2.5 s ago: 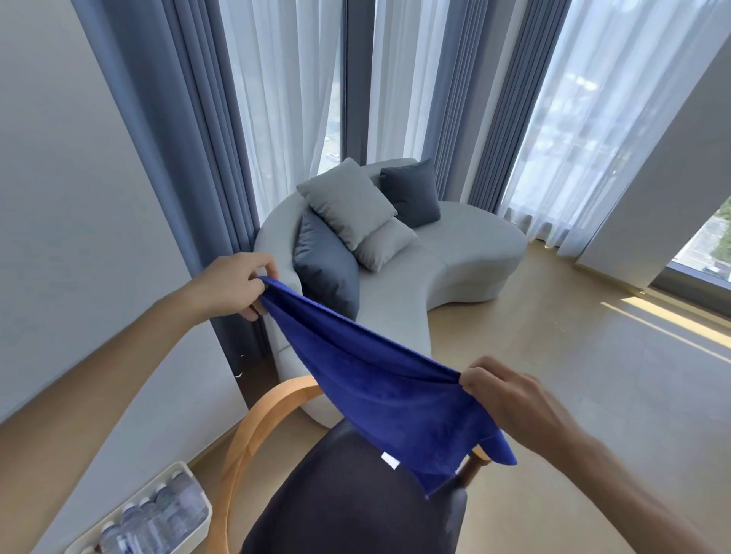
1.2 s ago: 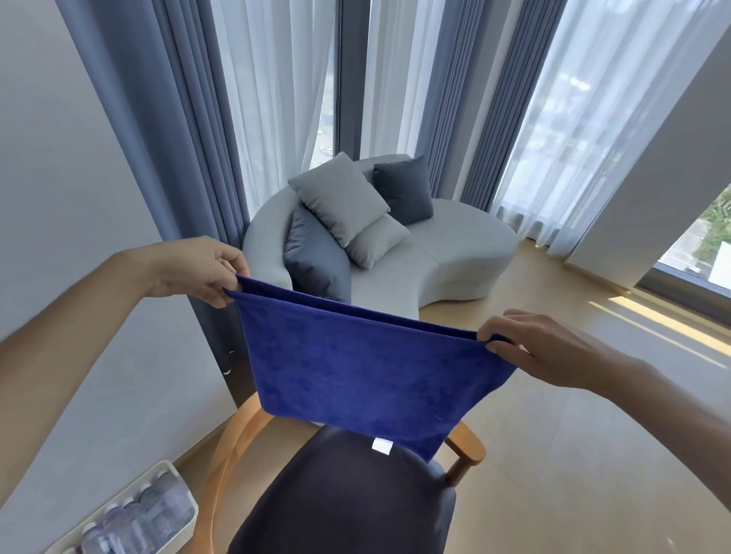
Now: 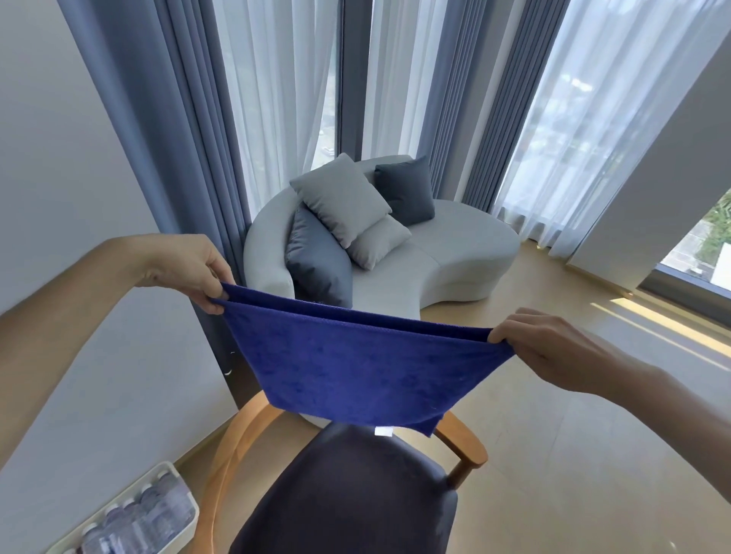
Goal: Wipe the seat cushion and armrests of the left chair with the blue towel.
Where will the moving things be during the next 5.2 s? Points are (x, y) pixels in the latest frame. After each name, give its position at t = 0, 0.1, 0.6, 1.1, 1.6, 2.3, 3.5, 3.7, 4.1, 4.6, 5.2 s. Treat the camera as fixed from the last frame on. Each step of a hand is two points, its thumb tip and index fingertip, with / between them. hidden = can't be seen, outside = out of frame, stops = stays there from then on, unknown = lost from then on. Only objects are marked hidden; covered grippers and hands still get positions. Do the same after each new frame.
blue towel: (360, 360) (360, 360) (349, 382) (334, 361) (289, 367) (317, 346) (340, 356) (340, 363) (356, 371) (368, 357) (385, 367)
left hand: (216, 299)/(233, 307) (217, 299)/(234, 309) (217, 291)/(232, 302) (224, 286)/(238, 296) (237, 247)/(251, 253) (295, 203)/(304, 205) (189, 253)/(207, 255) (187, 266)/(204, 272) (204, 301)/(213, 312) (227, 298)/(234, 311) (260, 328)/(233, 331)
right hand: (508, 339)/(492, 349) (506, 337)/(496, 346) (503, 353)/(481, 369) (498, 365)/(480, 380) (367, 407)/(352, 395) (345, 402)/(350, 388) (472, 341)/(466, 354) (473, 344)/(463, 351) (496, 322)/(479, 325) (518, 301)/(506, 306) (527, 306)/(517, 304)

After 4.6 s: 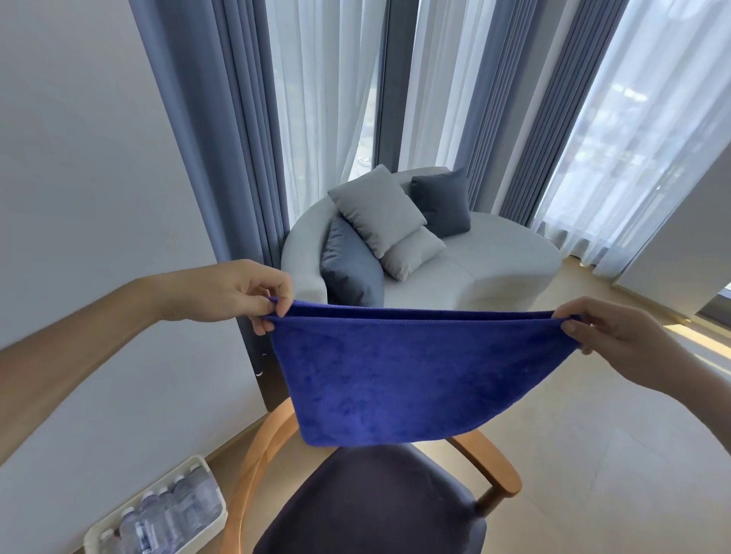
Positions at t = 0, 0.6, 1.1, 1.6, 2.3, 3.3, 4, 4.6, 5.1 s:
blue towel: (405, 371) (422, 382) (400, 390) (372, 469) (421, 416) (448, 415) (422, 395) (424, 416) (413, 418)
left hand: (272, 304)/(279, 317) (300, 335)/(276, 337) (288, 318)/(289, 323) (392, 368)/(393, 374) (354, 361)/(381, 361) (401, 375)/(395, 367) (375, 368)/(374, 366) (402, 396)/(406, 374) (351, 363)/(357, 363)
right hand: (565, 323)/(552, 328) (576, 329)/(565, 328) (535, 336)/(530, 349) (406, 360)/(404, 372) (452, 365)/(441, 360) (490, 358)/(473, 355) (488, 369)/(472, 365) (478, 371)/(465, 369) (453, 379)/(438, 379)

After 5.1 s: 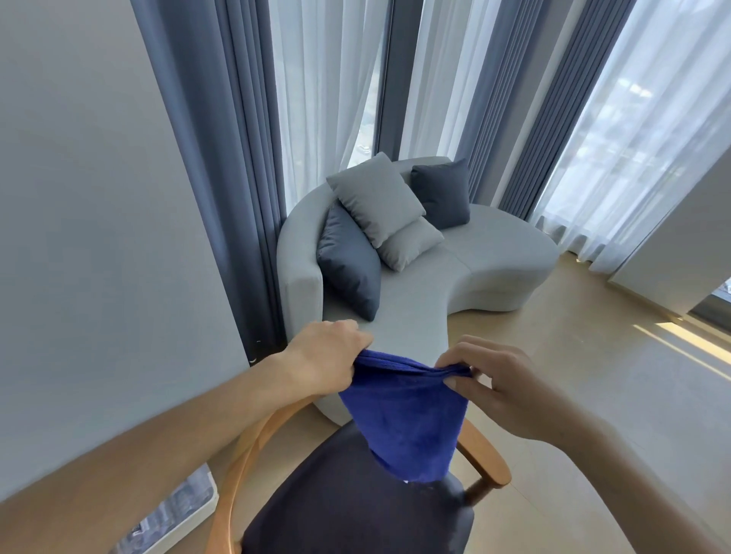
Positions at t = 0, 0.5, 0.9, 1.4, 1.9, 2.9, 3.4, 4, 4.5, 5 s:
blue towel: (408, 411) (401, 426) (385, 393) (401, 381) (393, 372) (477, 342) (444, 358) (406, 429) (430, 389) (421, 396)
left hand: (346, 354)/(352, 354) (327, 369)/(345, 374) (326, 343)/(350, 358) (336, 325)/(356, 335) (384, 316)/(389, 314) (360, 384)/(364, 382) (332, 314)/(333, 323) (401, 376)/(404, 384) (388, 387)/(429, 372) (402, 360)/(391, 362)
right hand: (450, 373)/(435, 373) (446, 373)/(432, 374) (463, 363)/(447, 361) (467, 343)/(455, 339) (487, 354)/(468, 340) (538, 277)/(540, 257) (576, 343)/(563, 331) (419, 376)/(412, 377) (438, 368)/(433, 357) (477, 367)/(458, 356)

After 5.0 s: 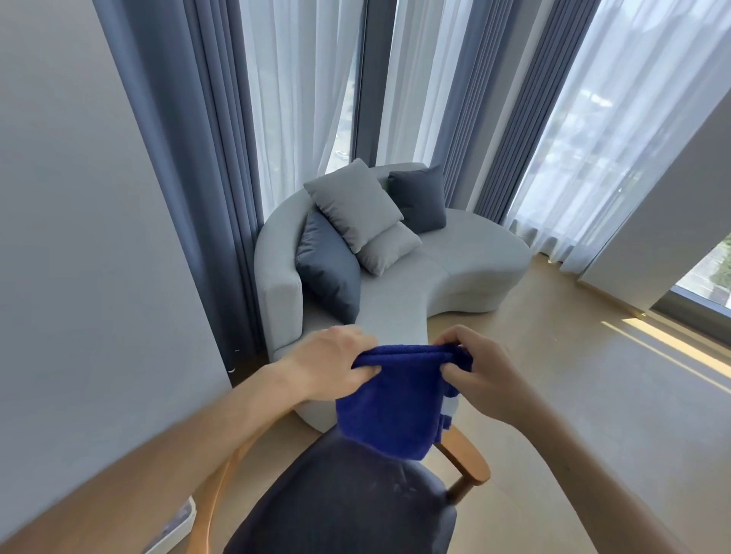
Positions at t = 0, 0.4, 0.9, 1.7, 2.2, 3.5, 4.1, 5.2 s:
blue towel: (397, 397) (393, 381) (392, 391) (373, 499) (370, 505) (359, 541) outside outside
left hand: (379, 363)/(368, 365) (380, 351)/(394, 352) (368, 435)/(381, 391) (347, 460)/(340, 452) (310, 487)/(307, 467) (302, 499)/(306, 470) (300, 502)/(307, 471) (270, 497)/(288, 483)
right hand: (450, 367)/(432, 356) (372, 380)/(393, 348) (428, 382)/(423, 347) (398, 522)/(404, 519) (356, 533)/(360, 495) (372, 540)/(354, 539) outside outside

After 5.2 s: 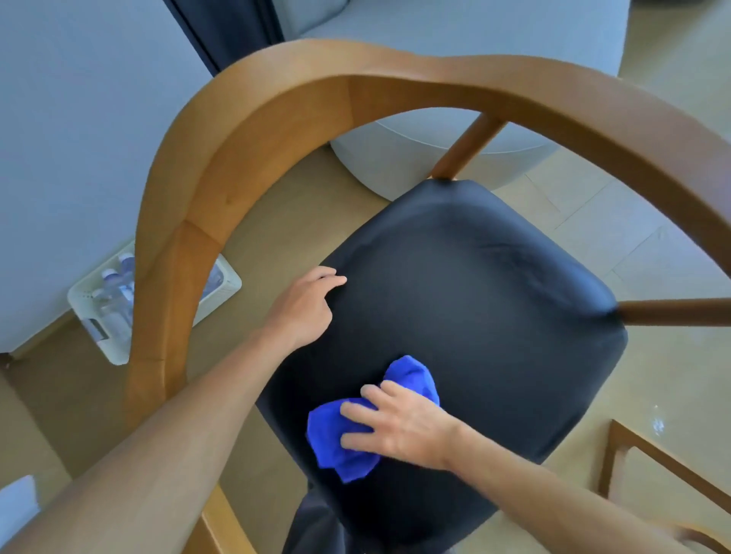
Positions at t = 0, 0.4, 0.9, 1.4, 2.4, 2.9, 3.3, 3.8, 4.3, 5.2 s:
blue towel: (368, 420) (471, 205) (439, 270) (440, 320) (501, 482) (477, 493) (394, 497) (521, 301) (273, 354) (484, 439)
left hand: (310, 294)/(340, 274) (309, 308)/(316, 279) (328, 320)/(315, 287) (360, 390)/(328, 335) (371, 402)/(338, 340) (349, 421)/(341, 359) (329, 427)/(339, 358) (403, 431)/(349, 368) (399, 430)/(349, 373) (397, 437)/(351, 366)
right hand: (386, 421)/(361, 432) (467, 218)/(472, 185) (451, 279)/(422, 269) (422, 345)/(422, 305) (481, 523)/(493, 473) (504, 518)/(473, 483) (400, 536)/(373, 497) (522, 308)/(521, 267) (279, 365)/(239, 348) (497, 469)/(473, 423)

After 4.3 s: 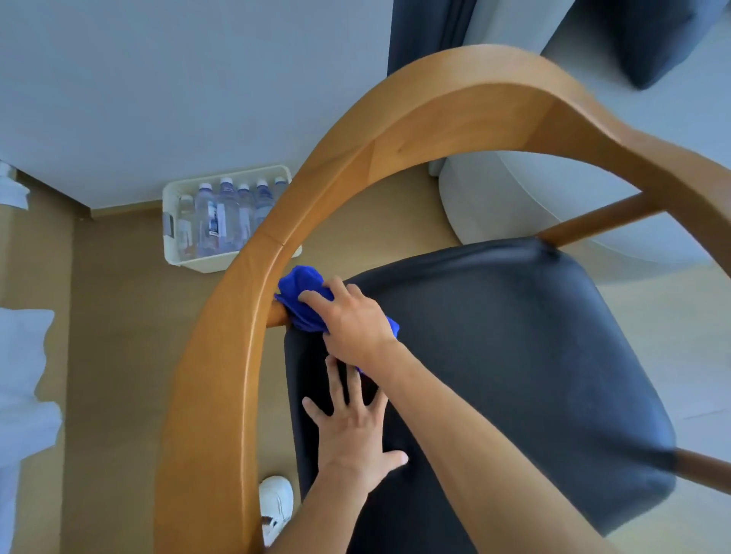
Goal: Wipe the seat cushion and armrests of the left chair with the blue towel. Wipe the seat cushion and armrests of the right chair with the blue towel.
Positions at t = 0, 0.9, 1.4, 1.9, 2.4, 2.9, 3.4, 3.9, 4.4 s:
blue towel: (329, 311) (486, 503) outside hidden hidden hidden hidden hidden hidden
left hand: (401, 449)/(380, 368) (398, 453)/(389, 361) outside unknown
right hand: (328, 323)/(304, 290) (487, 542)/(482, 481) outside unknown

